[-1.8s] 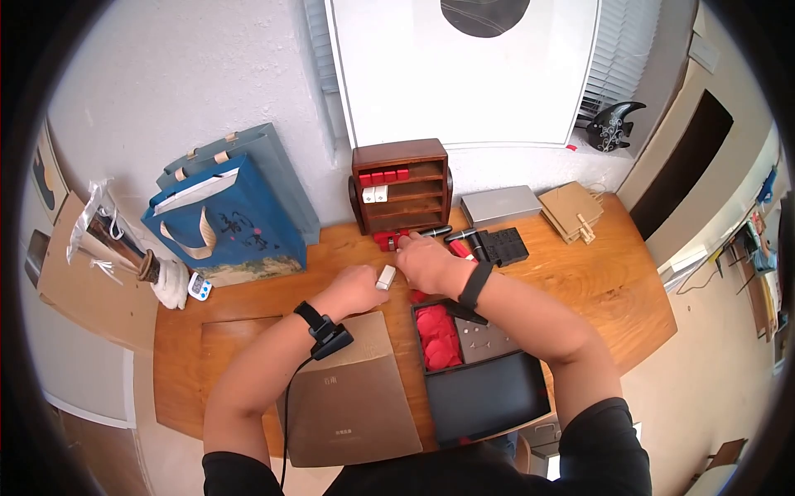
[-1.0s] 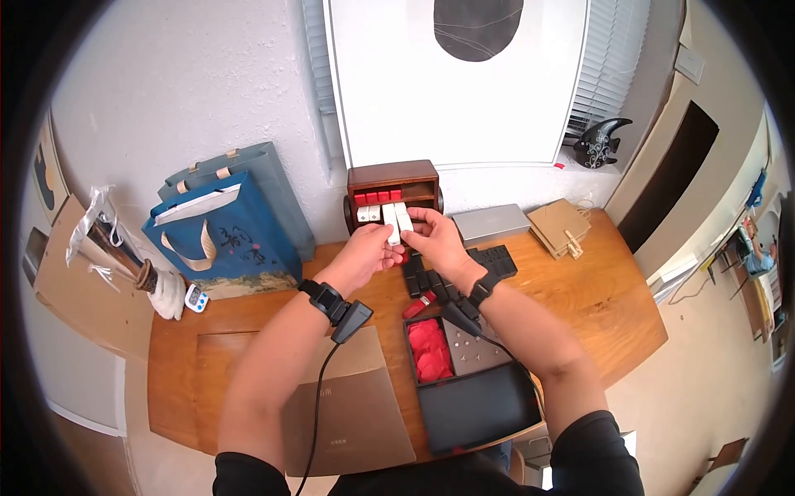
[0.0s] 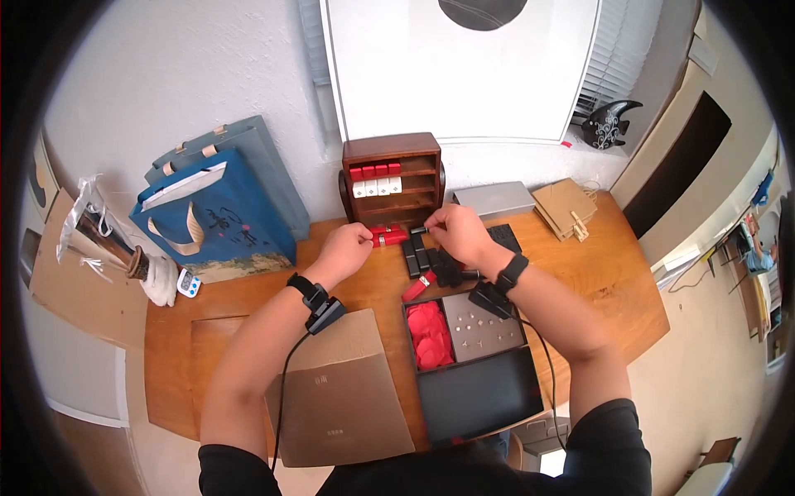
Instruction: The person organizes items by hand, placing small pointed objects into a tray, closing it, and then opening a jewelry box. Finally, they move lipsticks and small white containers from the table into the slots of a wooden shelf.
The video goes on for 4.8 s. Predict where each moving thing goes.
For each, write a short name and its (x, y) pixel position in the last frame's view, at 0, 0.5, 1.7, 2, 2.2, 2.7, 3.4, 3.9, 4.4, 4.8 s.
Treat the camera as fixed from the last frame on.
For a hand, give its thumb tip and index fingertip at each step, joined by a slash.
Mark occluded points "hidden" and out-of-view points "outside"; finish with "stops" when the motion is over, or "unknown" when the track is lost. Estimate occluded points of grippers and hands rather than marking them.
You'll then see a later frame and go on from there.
black square lipstick: (410, 258) (412, 249) (363, 212) stops
black square lipstick: (420, 252) (422, 246) (375, 213) (373, 212) (379, 212) (377, 206) stops
black square lipstick: (439, 267) hidden hidden hidden hidden (439, 263) (439, 261) (436, 241) (397, 214) (385, 206)
black square lipstick: (451, 267) hidden hidden hidden hidden (451, 263) (456, 249) (454, 224) (412, 208) (397, 203)
left hand: (371, 240)/(365, 239) (420, 265)/(402, 246) (368, 215)/(372, 224) (366, 208)/(372, 219) (373, 210)/(377, 224) (446, 285)/(431, 256) (442, 280)/(432, 254) (430, 257)/(418, 234) (400, 220)/(403, 218) (389, 207)/(392, 218)
right hand: (434, 231)/(430, 227) (428, 261)/(429, 247) (376, 210)/(380, 209) (378, 209)/(378, 212) (387, 210)/(389, 217) (463, 279)/(449, 247) (462, 271)/(447, 234) (463, 230)/(454, 221) (415, 210)/(410, 205) (397, 205)/(407, 205)

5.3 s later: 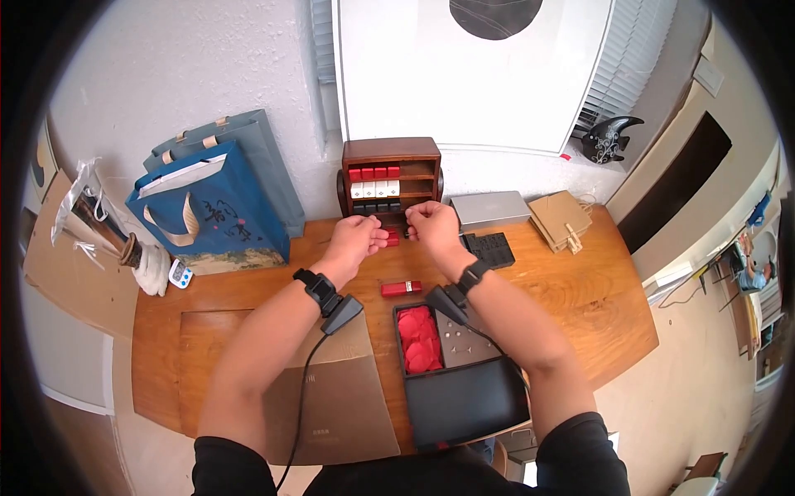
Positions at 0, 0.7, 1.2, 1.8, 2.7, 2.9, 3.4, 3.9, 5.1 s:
bunch of slim black lipsticks: (492, 250) (492, 250) (497, 250) (490, 253) (479, 250) (443, 244) (392, 246) (383, 237) (385, 233)
left hand: (372, 214)/(378, 223) (377, 244)/(376, 235) (379, 255)/(378, 241) (392, 263)/(387, 250) (419, 269)/(409, 261) (423, 238)/(428, 244) (385, 245)/(392, 241) (381, 238)/(385, 233) (375, 228)/(381, 227)
right hand: (407, 210)/(406, 215) (503, 242)/(503, 236) (487, 253)/(505, 240) (479, 266)/(500, 243) (470, 261)/(488, 240) (430, 257)/(448, 229) (384, 257)/(411, 230) (378, 253)/(409, 229) (394, 233)/(407, 222)

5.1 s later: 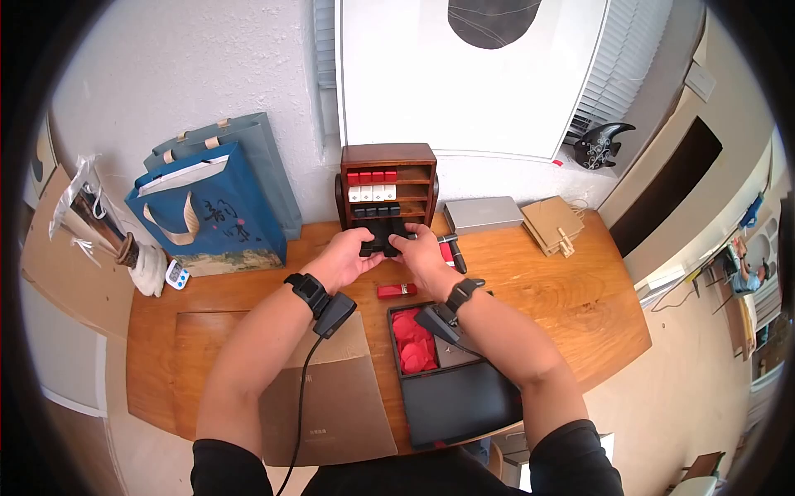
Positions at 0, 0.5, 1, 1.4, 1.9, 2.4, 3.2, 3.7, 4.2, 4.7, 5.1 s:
red lipstick with silver band: (382, 246) (382, 246) (382, 246) (382, 246) (382, 246) (382, 246) (382, 246) (383, 255) (415, 251) (434, 241) (427, 221)
left hand: (371, 231)/(377, 230) (373, 237)/(376, 237) (368, 228)/(375, 233) (370, 229)/(377, 229) (361, 223)/(368, 238) (369, 231)/(373, 232) (364, 258)/(364, 237) (375, 265)/(369, 256) (410, 268)/(405, 265) (392, 291)/(389, 274) (396, 295)/(395, 281)
right hand: (390, 236)/(403, 226) (387, 237)/(403, 228) (386, 236)/(400, 225) (389, 238)/(400, 225) (389, 232)/(399, 225) (401, 232)/(408, 222) (425, 259)/(423, 253) (409, 255)/(407, 250) (405, 255)/(409, 252) (436, 233)/(435, 222) (433, 207)/(431, 205)

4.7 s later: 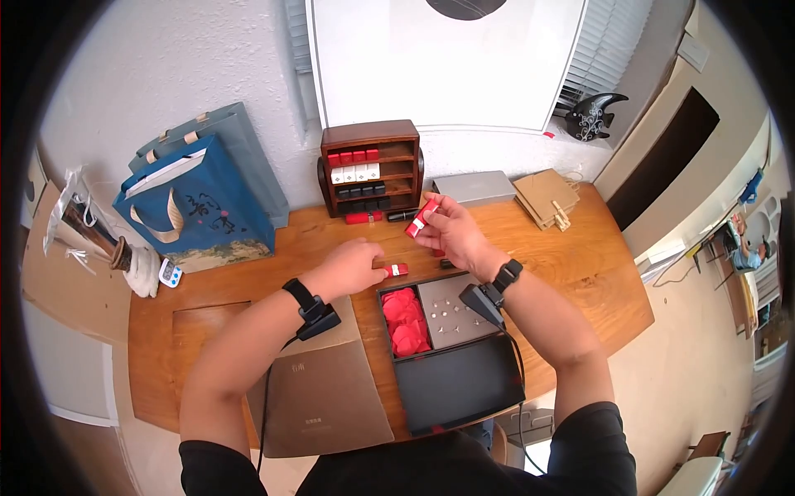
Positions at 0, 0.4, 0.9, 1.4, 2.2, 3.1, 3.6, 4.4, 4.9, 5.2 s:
red lipstick with silver band: (421, 218) (413, 198) (404, 173) (408, 169) hidden (406, 168) stops
red lipstick with silver band: (390, 270) (393, 266) (390, 252) (386, 223) (409, 160) (406, 149) stops
red lipstick with silver band: (364, 217) (364, 217) (364, 217) (364, 217) (364, 217) (364, 217) (363, 217) (377, 246) (416, 195) (404, 189)
left hand: (382, 273)/(378, 255) (386, 276)/(384, 262) (386, 264)/(377, 258) (383, 224)/(389, 234) (370, 221)/(368, 222) (355, 238)/(343, 222) (362, 233)/(359, 231) (370, 258)/(367, 247) (386, 243)/(385, 219) (401, 220)/(397, 191)
right hand: (423, 211)/(422, 199) (418, 183)/(417, 182) (404, 170)/(411, 171) (405, 165)/(412, 171) (411, 171)/(420, 170) (401, 214)/(411, 212) (380, 237)/(388, 228) (395, 251)/(391, 237) (417, 209)/(429, 202) (404, 199)/(416, 191)

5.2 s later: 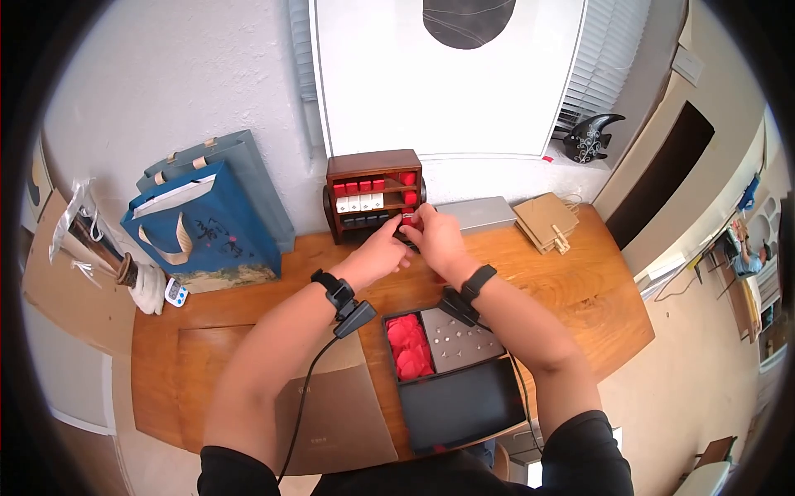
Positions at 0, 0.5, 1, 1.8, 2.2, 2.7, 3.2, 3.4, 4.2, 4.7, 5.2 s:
red lipstick with silver band: (440, 263) (440, 263) (440, 263) (440, 263) (442, 265) (419, 250) (408, 231) stops
black bullet-shaped lipstick: (453, 260) (453, 260) (453, 260) (453, 260) (453, 260) (453, 260) (453, 260) (453, 260) (453, 260) (466, 249) (403, 229)
left hand: (404, 248)/(401, 219) (419, 236)/(407, 211) (416, 204)/(393, 177) (412, 200)/(393, 175) (400, 265)/(402, 260) (407, 279)/(407, 278) (402, 234)/(407, 231) (402, 238)/(404, 231) (403, 241)/(399, 224) (411, 279)/(411, 277) (399, 279)/(401, 277)
right hand: (407, 227)/(419, 219) (468, 265)/(470, 265) (469, 277)/(471, 278) (473, 281)/(473, 281) (446, 266)/(453, 262) (427, 264)/(437, 263) (402, 236)/(423, 232) (403, 239)/(416, 238) (467, 247)/(472, 249) (467, 260)/(480, 260) (402, 229)/(412, 234)

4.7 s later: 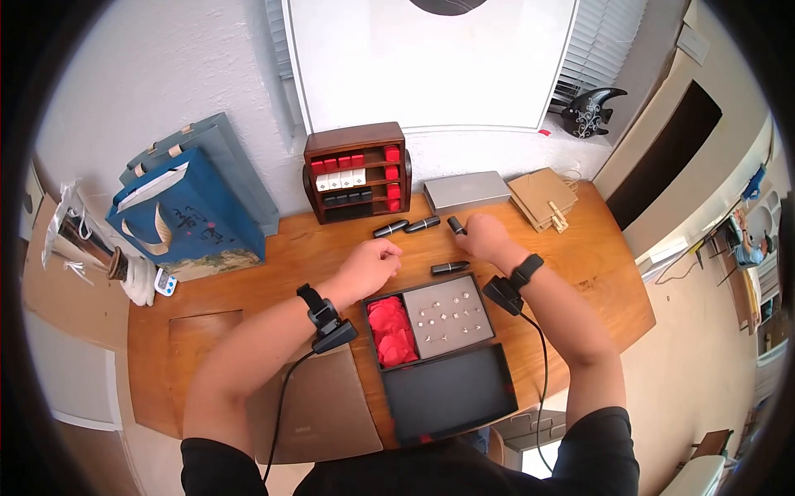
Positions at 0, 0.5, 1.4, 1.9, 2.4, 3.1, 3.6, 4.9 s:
black bullet-shaped lipstick: (390, 228) (390, 228) (395, 229) (393, 237) (381, 253) (366, 261) (375, 253) (381, 174)
black bullet-shaped lipstick: (456, 227) (385, 206) (379, 193) stops
black bullet-shaped lipstick: (450, 268) (448, 268) (446, 267) (442, 257) (393, 219) (379, 210) stops
left hand: (396, 259)/(397, 256) (385, 259)/(387, 257) (388, 239)/(380, 232) (386, 249)/(377, 246) (375, 267)/(363, 264) (358, 274)/(347, 274) (365, 261)/(359, 248) (358, 274)/(356, 271)
right hand: (458, 239)/(471, 239) (386, 207)/(397, 212) (457, 259)/(459, 250) (453, 266)/(452, 257) (398, 232)/(406, 234) (376, 208)/(377, 222) (383, 253)/(393, 257) (427, 226)/(425, 220)

